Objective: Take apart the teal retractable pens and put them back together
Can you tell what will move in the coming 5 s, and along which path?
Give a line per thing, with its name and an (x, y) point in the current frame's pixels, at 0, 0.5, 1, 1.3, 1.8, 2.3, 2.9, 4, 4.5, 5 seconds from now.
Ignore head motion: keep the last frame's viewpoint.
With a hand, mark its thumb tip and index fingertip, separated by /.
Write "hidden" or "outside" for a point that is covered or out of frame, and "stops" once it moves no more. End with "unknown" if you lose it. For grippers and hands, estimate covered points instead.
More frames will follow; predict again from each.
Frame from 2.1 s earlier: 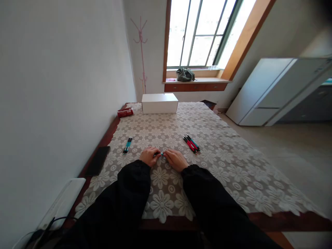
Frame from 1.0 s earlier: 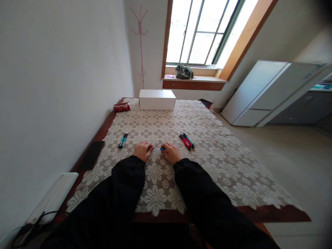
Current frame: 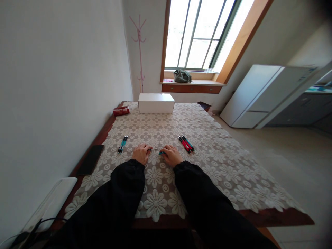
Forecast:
teal pen barrel: (162, 153) (163, 152) (165, 150) (165, 150) (169, 149) (170, 151) (165, 151) (163, 151) (164, 149) (161, 156)
left hand: (150, 151)/(152, 149) (150, 152)/(152, 152) (150, 152)/(152, 153) (153, 154)/(154, 152) (155, 158)/(159, 156) (164, 161)/(162, 160) (157, 153)/(157, 151) (157, 151)/(159, 147) (148, 149)/(150, 147) (150, 151)/(151, 150)
right hand: (163, 154)/(160, 153) (163, 152)/(159, 154) (163, 151)/(162, 148) (161, 153)/(161, 151) (169, 143)/(167, 150) (171, 143)/(168, 152) (167, 146)/(166, 150) (162, 151)/(160, 149) (162, 150)/(161, 149) (160, 157)/(158, 154)

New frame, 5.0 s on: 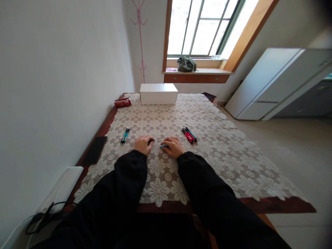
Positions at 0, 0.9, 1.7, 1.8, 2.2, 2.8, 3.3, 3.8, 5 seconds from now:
right hand: (162, 148)/(161, 145) (167, 141)/(166, 142) (168, 141)/(166, 142) (168, 141)/(166, 142) (167, 140)/(166, 141) (168, 140)/(167, 141) (168, 139)/(168, 140) (167, 141)/(166, 142) (166, 142)/(164, 142)

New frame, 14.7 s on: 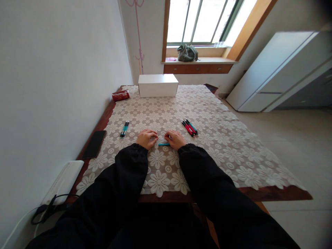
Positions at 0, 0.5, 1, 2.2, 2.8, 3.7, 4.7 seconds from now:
left hand: (158, 139)/(158, 139) (159, 139)/(159, 139) (158, 137)/(159, 136) (155, 137)/(156, 136) (155, 138)/(158, 136) (158, 139)/(158, 135) (158, 134)/(156, 132)

